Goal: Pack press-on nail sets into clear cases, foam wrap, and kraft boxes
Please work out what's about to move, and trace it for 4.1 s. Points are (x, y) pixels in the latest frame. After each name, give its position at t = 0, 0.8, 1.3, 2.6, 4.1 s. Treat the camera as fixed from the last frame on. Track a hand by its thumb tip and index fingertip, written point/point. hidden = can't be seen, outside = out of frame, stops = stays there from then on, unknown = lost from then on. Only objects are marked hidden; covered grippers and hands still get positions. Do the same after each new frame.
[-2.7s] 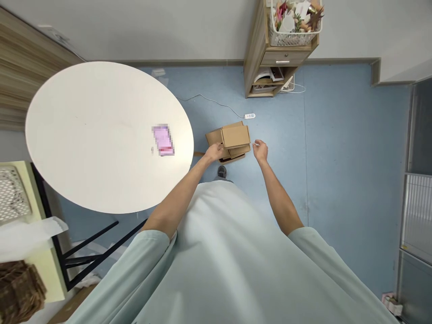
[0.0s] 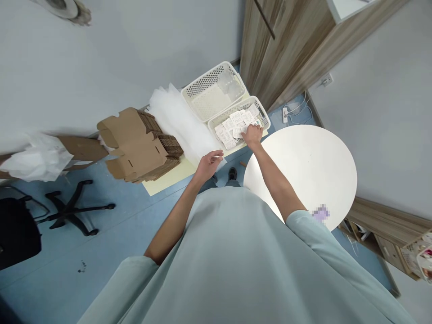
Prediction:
card of purple press-on nails: hidden (244, 151) (262, 189) (289, 209) (294, 212)
left hand: (222, 156)/(224, 152) (229, 156)/(231, 156) (260, 190)/(254, 187) (294, 215)/(293, 198) (304, 221)/(300, 205)
right hand: (240, 131)/(246, 128) (248, 152)/(249, 158) (266, 193)/(264, 196) (298, 216)/(288, 207) (295, 218)/(286, 214)

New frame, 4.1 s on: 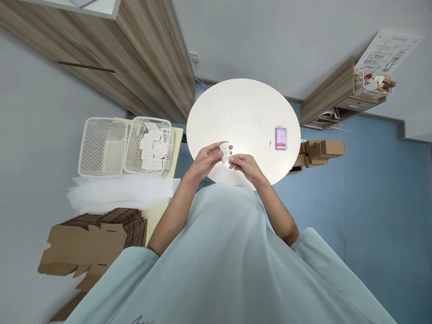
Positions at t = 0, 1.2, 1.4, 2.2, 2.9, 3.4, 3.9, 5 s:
card of purple press-on nails: (225, 153) (227, 153) (228, 157) (228, 154) (230, 158) (221, 160) (211, 160) hidden
left hand: (225, 151)/(228, 144) (223, 151)/(219, 148) (226, 156)/(223, 154) (225, 157)/(221, 149) (228, 160)/(224, 156) (220, 158)/(216, 164) (198, 158)/(197, 161) (99, 166)/(118, 166)
right hand: (228, 156)/(229, 160) (234, 149)/(232, 155) (236, 149)/(233, 160) (231, 164)/(232, 143) (234, 163)/(234, 152) (221, 170)/(221, 146) (210, 166)/(207, 147) (117, 147)/(118, 133)

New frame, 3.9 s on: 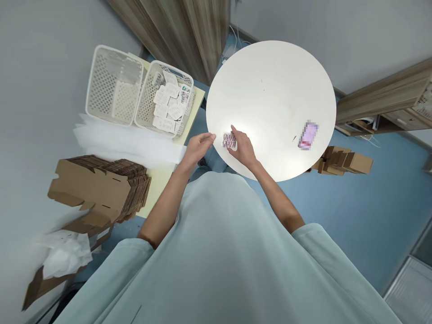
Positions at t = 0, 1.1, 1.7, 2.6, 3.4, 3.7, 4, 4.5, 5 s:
clear hinged plastic case: hidden hidden (129, 73) (161, 114) (230, 140) (229, 147) (225, 151) (222, 155) (220, 149)
left hand: (218, 136)/(215, 137) (108, 111)/(128, 116) (89, 126)/(111, 129) (147, 115)/(161, 115) (229, 147)/(226, 126) (232, 157)/(229, 132) (228, 162)/(228, 137) (222, 165)/(225, 139) (211, 165)/(218, 140)
right hand: (226, 146)/(229, 123) (128, 92)/(131, 74) (127, 79)/(132, 77) (161, 116)/(178, 123) (228, 154)/(232, 131) (226, 160)/(230, 139) (224, 164)/(226, 144) (223, 166)/(225, 148) (236, 140)/(231, 146)

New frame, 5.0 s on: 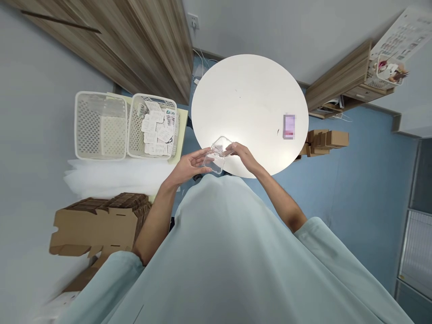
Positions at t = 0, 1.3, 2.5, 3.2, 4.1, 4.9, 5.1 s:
card of purple press-on nails: (218, 150) (218, 150) (211, 154) (209, 157) (212, 156) (214, 150) (216, 149)
clear hinged plastic case: (217, 156) (182, 155) (210, 148) (209, 149) (211, 152) (214, 150) (216, 148)
left hand: (214, 170)/(213, 148) (180, 162)/(173, 150) (202, 152)/(203, 143) (200, 153)/(202, 144) (200, 145)/(205, 142) (207, 148)/(209, 138) (210, 149)/(208, 141)
right hand: (230, 144)/(226, 151) (221, 152)/(221, 147) (213, 150)/(216, 149) (218, 136)/(219, 139) (220, 151)/(220, 148) (218, 157)/(221, 164) (219, 155)/(223, 162)

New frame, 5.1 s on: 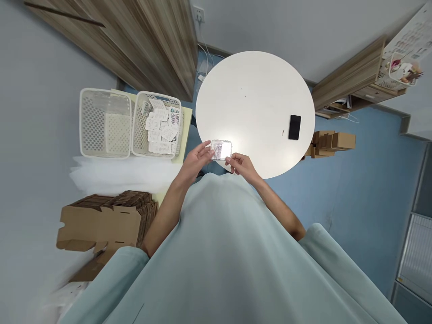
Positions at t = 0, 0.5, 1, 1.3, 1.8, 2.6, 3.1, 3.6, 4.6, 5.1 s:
white foam wrap sheet: hidden hidden hidden hidden hidden (108, 175) (112, 178) (109, 179) (107, 159) (243, 120)
left hand: (215, 151)/(213, 142) (219, 153)/(215, 147) (214, 150)/(211, 147) (214, 151)/(212, 149) (210, 156)/(210, 152) (154, 188)/(155, 183) (139, 195)/(140, 190) (130, 194)/(132, 188) (117, 159)/(134, 154) (246, 143)/(244, 141)
right hand: (225, 157)/(228, 164) (227, 154)/(229, 161) (222, 150)/(222, 154) (221, 152)/(222, 154) (222, 154)/(222, 156) (153, 176)/(151, 169) (153, 172)/(153, 166) (147, 165)/(150, 164) (169, 170)/(175, 172) (252, 138)/(250, 137)

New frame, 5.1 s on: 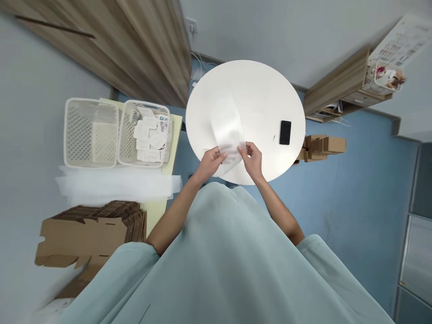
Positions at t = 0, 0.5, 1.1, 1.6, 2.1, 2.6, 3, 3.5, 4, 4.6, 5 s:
white foam wrap sheet: (226, 129) (266, 132) (270, 128) (266, 132) (262, 134) (261, 128) (268, 129) (267, 128) (270, 125) (259, 121) (253, 122)
left hand: (231, 152)/(231, 149) (253, 142)/(248, 142) (258, 141)/(251, 143) (262, 144)/(257, 146) (259, 153)/(259, 150) (260, 131)/(252, 129) (267, 134)/(263, 138) (261, 135)/(255, 138) (258, 134)/(252, 128) (249, 121)/(241, 123) (244, 114)/(236, 120)
right hand: (238, 145)/(238, 145) (270, 140)/(266, 143) (267, 140)/(264, 142) (258, 144)/(255, 144) (258, 142)/(258, 145) (261, 141)/(261, 145) (268, 134)/(265, 136) (272, 133)/(268, 137) (279, 126)/(275, 130) (269, 118)/(268, 122) (258, 125)/(261, 131)

